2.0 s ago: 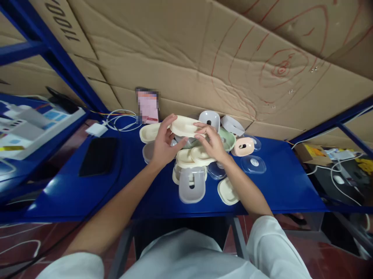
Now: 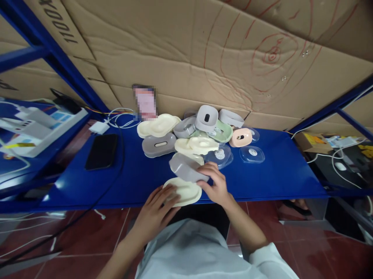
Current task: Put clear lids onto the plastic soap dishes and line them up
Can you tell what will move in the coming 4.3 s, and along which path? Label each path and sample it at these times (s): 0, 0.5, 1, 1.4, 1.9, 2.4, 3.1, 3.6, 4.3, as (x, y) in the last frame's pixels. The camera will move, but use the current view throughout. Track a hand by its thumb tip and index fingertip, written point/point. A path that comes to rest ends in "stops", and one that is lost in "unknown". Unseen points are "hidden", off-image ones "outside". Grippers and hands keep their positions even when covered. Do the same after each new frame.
grey slotted soap dish: (188, 168) (196, 185) (196, 188) (204, 183) (204, 184) (207, 186) (207, 186) (206, 187) (209, 180)
clear lid with sticker: (218, 158) (218, 158) (221, 159) (223, 160) (218, 159) (218, 162) (223, 166) (206, 185) (209, 179)
clear lid with sticker: (220, 155) (220, 155) (227, 161) (229, 164) (233, 167) stops
left hand: (176, 205)/(181, 198) (188, 202)/(193, 189) (189, 202)/(193, 190) (197, 197)/(199, 186) (196, 197)/(200, 182) (197, 199)/(200, 183) (198, 197)/(200, 190) (199, 199)/(205, 188) (196, 191)/(209, 185)
right hand: (196, 184)/(193, 174) (196, 208)/(188, 200) (219, 174)/(222, 165) (217, 167)/(222, 159) (229, 168)/(228, 156) (228, 176)/(224, 170) (234, 179)/(237, 172) (208, 209)/(210, 188) (214, 197)/(212, 179)

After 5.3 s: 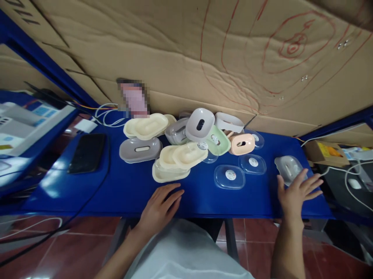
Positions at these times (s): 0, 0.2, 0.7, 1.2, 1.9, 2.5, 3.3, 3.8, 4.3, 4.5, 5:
clear lid with sticker: (230, 177) (230, 177) (230, 177) (230, 177) (230, 177) (230, 177) (228, 180) (196, 189) (197, 187) (201, 185) (208, 187)
cream soap dish base: (171, 157) (171, 157) (170, 156) (170, 185) (192, 197) hidden hidden hidden hidden hidden hidden
grey slotted soap dish: (200, 125) (200, 125) (200, 125) (200, 125) (201, 122) (191, 198) (196, 193) (195, 194) (196, 191) (200, 189) (207, 190)
left hand: (177, 196)/(184, 192) (174, 193)/(181, 189) (170, 170)/(171, 160) (157, 203)/(159, 199) (180, 212)/(183, 203) (187, 214)/(187, 209) (183, 208)/(192, 198) (185, 208)/(188, 194) (185, 205)/(187, 197) (188, 206)/(193, 197) (188, 204)/(192, 198)
right hand: (275, 175)/(302, 169) (240, 187)/(239, 175) (200, 191)/(193, 183) (196, 181)/(194, 164) (199, 145)/(198, 133) (201, 223)/(197, 209) (234, 195)/(238, 180) (206, 210)/(199, 199) (207, 208)/(201, 195) (212, 204)/(206, 190) (218, 206)/(214, 193)

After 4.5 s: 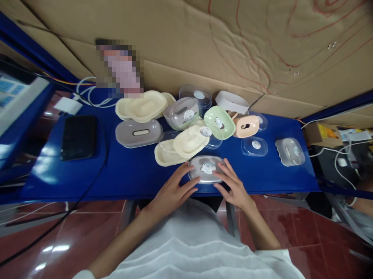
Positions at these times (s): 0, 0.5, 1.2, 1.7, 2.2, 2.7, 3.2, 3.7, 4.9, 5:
clear lid with sticker: (206, 167) (214, 169) (280, 153) stops
grey slotted soap dish: (206, 171) (213, 172) (279, 155) stops
cream soap dish base: (191, 141) (191, 141) (192, 144) (204, 175) (204, 176) (195, 179) (186, 176) hidden hidden hidden
green slotted soap dish: (219, 122) (219, 122) (219, 122) (219, 122) (220, 142) (217, 169) (208, 182) (200, 179) stops
clear lid with sticker: (219, 122) (219, 122) (219, 122) (219, 122) (219, 122) (219, 122) (219, 122) (219, 122) (200, 174) (200, 175)
left hand: (194, 187)/(199, 179) (194, 186)/(199, 180) (187, 163)/(190, 155) (192, 190)/(197, 190) (193, 191)/(195, 191) (189, 190)/(194, 181) (188, 189)/(195, 177) (191, 191)/(195, 178) (187, 189)/(194, 180) (187, 189)/(194, 181)
right hand: (216, 184)/(212, 172) (221, 186)/(218, 175) (269, 160)/(291, 153) (208, 165)/(203, 156) (226, 161)/(225, 150) (236, 167)/(229, 158) (224, 169)/(221, 159) (218, 172)/(208, 170) (209, 190)/(205, 182) (209, 189)/(205, 183)

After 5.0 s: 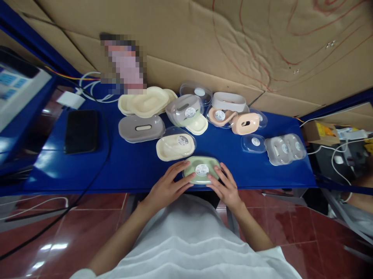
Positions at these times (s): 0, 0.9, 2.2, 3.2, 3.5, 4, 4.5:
green slotted soap dish: (201, 171) (205, 166) (275, 120) (281, 123) stops
clear lid with sticker: (202, 169) (205, 164) (277, 119) (282, 120) stops
cream soap dish base: (175, 147) (175, 147) (174, 149) (184, 169) (188, 166) hidden hidden
clear lid with sticker: (180, 140) (180, 140) (191, 151) (220, 147) stops
grey slotted soap dish: (142, 128) (142, 128) (142, 128) (140, 128) (163, 139) (197, 165) (199, 166)
cream soap dish base: hidden hidden hidden hidden (170, 151) (164, 145) (164, 145)
left hand: (189, 183)/(196, 175) (191, 176)/(200, 169) (181, 167)/(193, 161) (147, 144)/(145, 129) (165, 149)/(165, 145) (195, 177)/(199, 172) (189, 178)/(198, 169)
right hand: (210, 184)/(206, 177) (215, 178)/(216, 170) (278, 119)/(283, 117) (200, 176)/(196, 164) (192, 178)/(188, 165) (207, 180)/(221, 159) (219, 168)/(221, 153)

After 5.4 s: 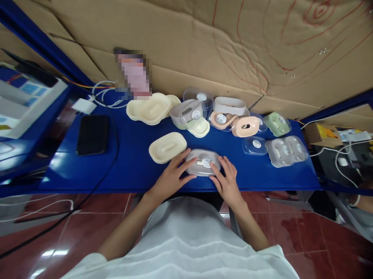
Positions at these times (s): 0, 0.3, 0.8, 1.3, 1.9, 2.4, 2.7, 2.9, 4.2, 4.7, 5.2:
cream soap dish base: (156, 109) (156, 109) (156, 109) (156, 109) (156, 109) (156, 109) (156, 109) (155, 109) (176, 156) (182, 154) (182, 171)
clear lid with sticker: (203, 162) (202, 163) (276, 142) (295, 132) stops
grey slotted soap dish: (202, 164) (201, 165) (275, 145) (294, 135) stops
cream soap dish base: (168, 147) (168, 147) (168, 147) (175, 150) (197, 161) (182, 153) (181, 154) (181, 154) (217, 152) stops
grey slotted soap dish: (186, 114) (186, 114) (186, 114) (186, 114) (186, 114) (186, 114) (186, 114) (186, 114) (186, 114) (182, 114) (185, 146)
left hand: (194, 175)/(197, 159) (194, 176)/(196, 160) (180, 170)/(185, 161) (173, 165)/(175, 161) (190, 173)/(196, 168) (169, 152)/(173, 140) (158, 134)/(158, 121) (156, 131)/(153, 115) (168, 169)/(166, 167) (173, 168)/(173, 166) (173, 177)/(170, 169)
right hand: (212, 177)/(210, 164) (209, 180)/(211, 164) (264, 155)/(289, 143) (281, 138)/(306, 137) (206, 166)/(201, 156) unknown

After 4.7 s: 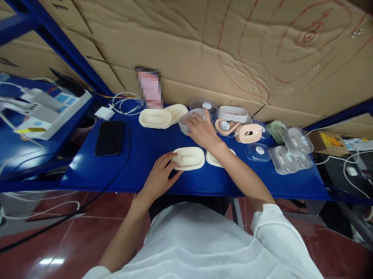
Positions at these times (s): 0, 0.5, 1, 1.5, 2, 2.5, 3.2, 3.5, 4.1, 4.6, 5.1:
cream soap dish base: (188, 158) (187, 174) (175, 165) hidden hidden hidden hidden hidden hidden hidden hidden
grey slotted soap dish: (189, 121) (192, 149) (189, 165) (189, 163) (189, 165) stops
clear lid with sticker: (201, 121) (201, 121) (201, 121) (201, 121) (210, 141) (194, 160) (193, 163) (192, 165) stops
left hand: (179, 171)/(179, 169) (179, 180)/(177, 171) (179, 176)/(184, 169) (180, 177)/(185, 163) (181, 178)/(186, 164) (185, 179)/(189, 161) (185, 179)/(183, 161) stops
right hand: (188, 132)/(182, 123) (202, 170)/(194, 161) (195, 187)/(190, 174) (200, 179)/(191, 174) (210, 160)/(208, 154) (212, 162)/(208, 152) (196, 180)/(187, 168) (195, 180)/(185, 171) stops

